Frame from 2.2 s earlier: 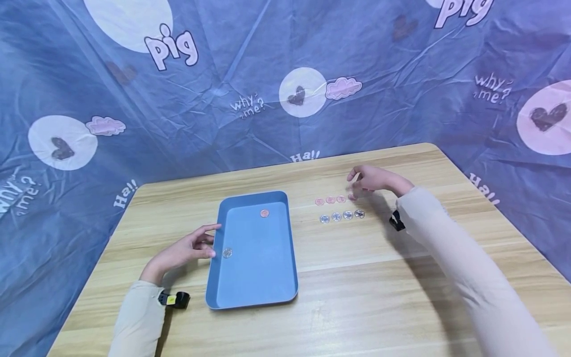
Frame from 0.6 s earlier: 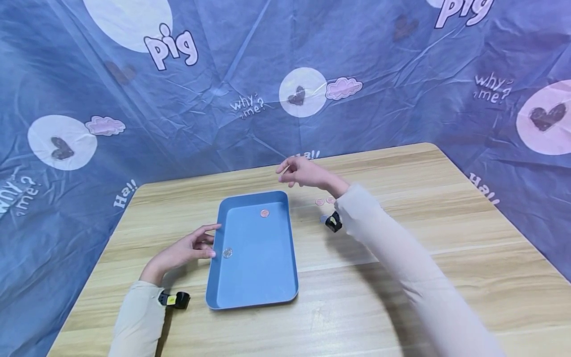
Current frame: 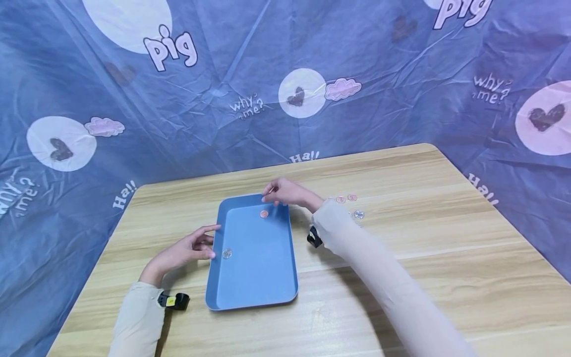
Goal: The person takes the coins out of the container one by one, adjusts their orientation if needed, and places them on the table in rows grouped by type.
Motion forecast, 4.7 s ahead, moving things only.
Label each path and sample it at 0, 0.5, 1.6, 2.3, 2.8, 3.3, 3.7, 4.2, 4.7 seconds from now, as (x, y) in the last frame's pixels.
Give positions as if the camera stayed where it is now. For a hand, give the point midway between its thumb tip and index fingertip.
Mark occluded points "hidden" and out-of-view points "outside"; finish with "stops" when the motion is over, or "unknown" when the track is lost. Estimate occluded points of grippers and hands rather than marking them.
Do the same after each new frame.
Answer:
copper coin: (264, 214) (264, 214) (263, 215) (262, 217) (263, 217) (260, 215) (259, 214) (263, 212) (280, 199)
right hand: (267, 199) (263, 206) (266, 216) (267, 219) (265, 219) (263, 216) (264, 214) (267, 213) (286, 200)

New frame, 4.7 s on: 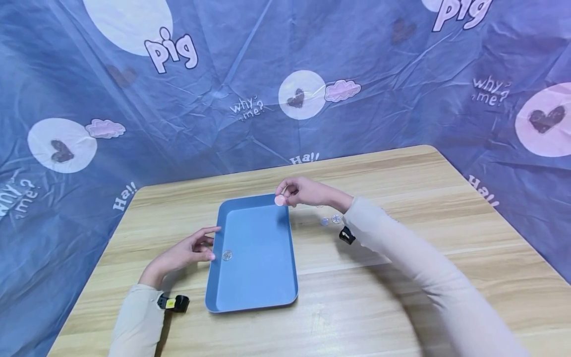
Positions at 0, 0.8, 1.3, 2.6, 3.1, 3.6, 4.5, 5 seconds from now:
copper coin: (280, 200) (322, 180) (345, 180) (365, 195) stops
right hand: (286, 201) (329, 179) (352, 180) (372, 196) (372, 198) (372, 199) (378, 186) (376, 169)

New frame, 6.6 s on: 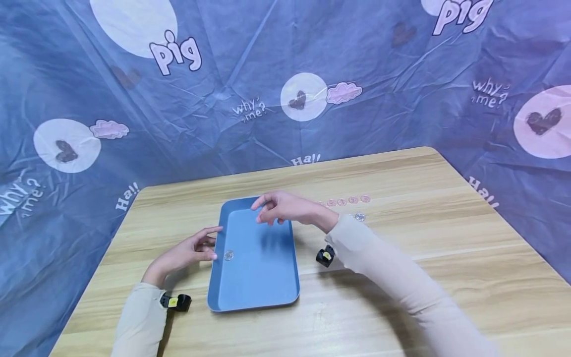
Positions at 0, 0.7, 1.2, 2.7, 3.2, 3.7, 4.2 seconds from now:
right hand: (258, 217) (237, 250) (236, 257) (233, 259) (233, 264) (235, 266) (239, 265)

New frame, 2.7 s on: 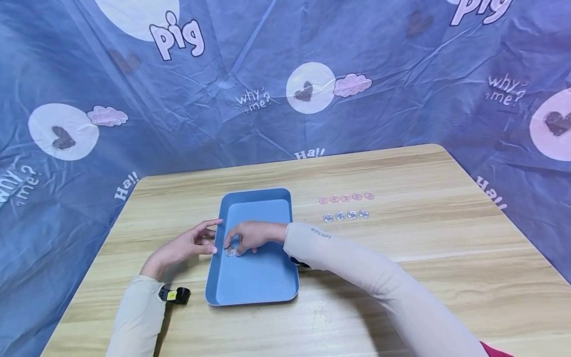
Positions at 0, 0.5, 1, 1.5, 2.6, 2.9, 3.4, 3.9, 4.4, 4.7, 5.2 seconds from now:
silver coin: (230, 251) (232, 256) (235, 256) (239, 255) (245, 253) (250, 250) (259, 243) (283, 224) (325, 202) (348, 193) (376, 200)
right hand: (234, 255) (234, 259) (236, 261) (240, 261) (247, 259) (252, 252) (263, 245) (288, 225) (330, 202) (354, 195) (384, 201)

